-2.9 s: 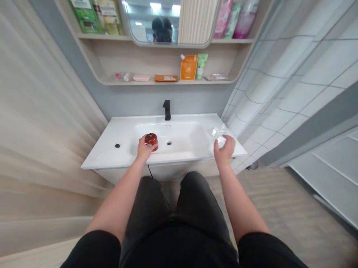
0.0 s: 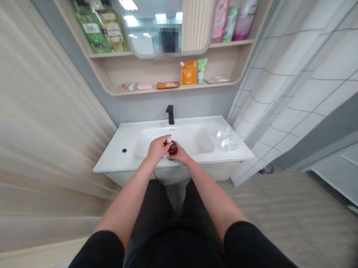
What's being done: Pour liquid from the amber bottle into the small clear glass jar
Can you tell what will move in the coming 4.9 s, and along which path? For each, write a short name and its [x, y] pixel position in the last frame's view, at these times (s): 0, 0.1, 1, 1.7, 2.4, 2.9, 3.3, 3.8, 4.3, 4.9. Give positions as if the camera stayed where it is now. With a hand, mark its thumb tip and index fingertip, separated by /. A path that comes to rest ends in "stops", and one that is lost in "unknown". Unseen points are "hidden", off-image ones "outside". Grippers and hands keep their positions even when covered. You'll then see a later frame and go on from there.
amber bottle: [172, 149] [170, 149] [150, 150] [116, 153] stops
small clear glass jar: [229, 144] [229, 144] [229, 144] [229, 144] [231, 142] [201, 147] [174, 159] [170, 164] [172, 165] [171, 167]
white pump dispenser top: [168, 141] [168, 141] [113, 154] [96, 158] [170, 151] [168, 144] [162, 143] [165, 152] [168, 156] [167, 157]
left hand: [171, 144]/[172, 137] [170, 143]/[171, 136] [116, 151]/[112, 147] [102, 157]/[98, 152] [173, 152]/[170, 146] [173, 146]/[167, 140] [167, 144]/[162, 136] [171, 155]/[167, 146] [173, 159]/[171, 152] [171, 159]/[167, 154]

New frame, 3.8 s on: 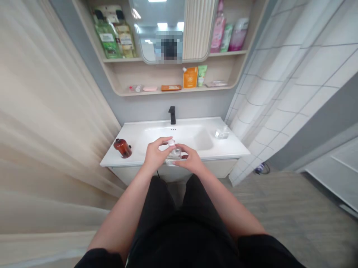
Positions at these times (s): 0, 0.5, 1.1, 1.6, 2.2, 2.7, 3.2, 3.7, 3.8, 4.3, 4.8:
small clear glass jar: [174, 156] [176, 156] [175, 157] [174, 158] [176, 156] [176, 157] [177, 157] [177, 158] [177, 158] [177, 154] [180, 161]
white pump dispenser top: [171, 143] [174, 147] [173, 148] [172, 148] [174, 145] [175, 146] [176, 146] [176, 147] [176, 146] [176, 147] [176, 150]
left hand: [175, 147]/[172, 139] [178, 150]/[175, 144] [176, 150]/[171, 146] [175, 151]/[171, 146] [175, 149]/[176, 141] [174, 148]/[175, 143] [176, 150]/[177, 142] [176, 150]/[178, 143] [177, 151]/[177, 143] [181, 152]/[179, 143] [181, 156]/[178, 147]
right hand: [172, 162]/[174, 145] [174, 162]/[175, 145] [172, 163]/[174, 145] [171, 163]/[174, 147] [175, 162]/[176, 144] [175, 162]/[176, 144] [176, 161]/[176, 145] [175, 161]/[176, 145] [175, 161]/[176, 145] [176, 161]/[180, 146] [181, 166]/[179, 150]

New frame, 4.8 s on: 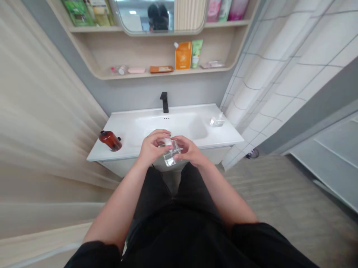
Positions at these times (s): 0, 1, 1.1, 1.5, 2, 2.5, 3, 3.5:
amber bottle: [111, 141] [111, 141] [111, 141] [111, 141] [139, 139] [165, 138] [180, 129] [177, 130]
small clear glass jar: [172, 153] [223, 129] stops
white pump dispenser top: [168, 142] [222, 121] [225, 122] stops
small black bottle cap: [119, 138] [119, 138] [119, 138] [119, 138] [119, 138] [119, 138] [118, 138] [148, 131]
left hand: [174, 148]/[170, 138] [147, 143]/[147, 140] stops
right hand: [174, 159]/[172, 141] [218, 133]/[229, 124] [220, 132]/[230, 123] [222, 129]/[231, 122] [221, 129]/[232, 121] [161, 150]/[168, 126] [174, 135]/[180, 123] [173, 138]/[177, 124]

